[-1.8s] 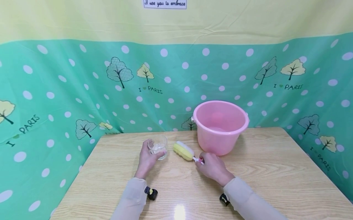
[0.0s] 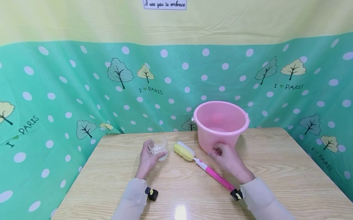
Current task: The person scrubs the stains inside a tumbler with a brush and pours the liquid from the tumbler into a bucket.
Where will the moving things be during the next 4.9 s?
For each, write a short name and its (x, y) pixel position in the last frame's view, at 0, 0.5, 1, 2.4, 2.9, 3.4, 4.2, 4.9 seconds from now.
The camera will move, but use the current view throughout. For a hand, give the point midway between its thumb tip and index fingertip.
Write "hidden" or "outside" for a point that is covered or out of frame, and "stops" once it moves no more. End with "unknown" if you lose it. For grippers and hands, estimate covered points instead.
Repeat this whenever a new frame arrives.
right hand: (209, 154) (214, 155) (222, 150) (239, 131) (238, 129) stops

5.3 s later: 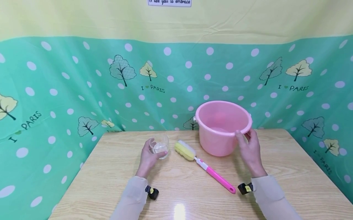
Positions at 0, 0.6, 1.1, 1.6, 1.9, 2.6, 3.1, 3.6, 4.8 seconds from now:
clear glass tumbler: (160, 146) (159, 146) (159, 146) (159, 144) (161, 143) (165, 141) (169, 137) (174, 133) (182, 124)
left hand: (157, 146) (156, 146) (156, 145) (156, 144) (158, 143) (163, 141) (168, 136) (172, 132) (182, 123)

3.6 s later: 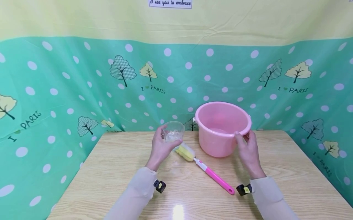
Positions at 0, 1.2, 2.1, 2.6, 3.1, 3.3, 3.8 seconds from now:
clear glass tumbler: (173, 133) (182, 124) (186, 122) (189, 120) stops
left hand: (172, 133) (182, 124) (186, 121) (188, 121) stops

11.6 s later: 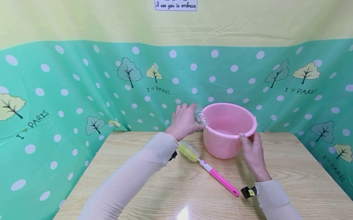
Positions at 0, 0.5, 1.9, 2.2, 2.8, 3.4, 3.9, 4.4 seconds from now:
clear glass tumbler: (197, 115) (198, 115) (200, 116) (200, 116) (202, 116) (203, 116) stops

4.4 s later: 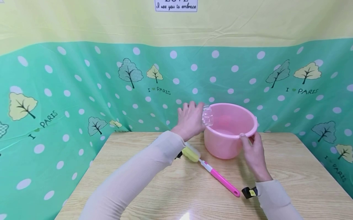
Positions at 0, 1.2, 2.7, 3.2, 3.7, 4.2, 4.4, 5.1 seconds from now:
clear glass tumbler: (205, 116) (208, 115) (210, 116) (209, 116) (206, 116) (203, 118) (201, 118) (195, 119)
left hand: (203, 115) (205, 114) (206, 114) (205, 115) (203, 116) (201, 118) (200, 119) (196, 121)

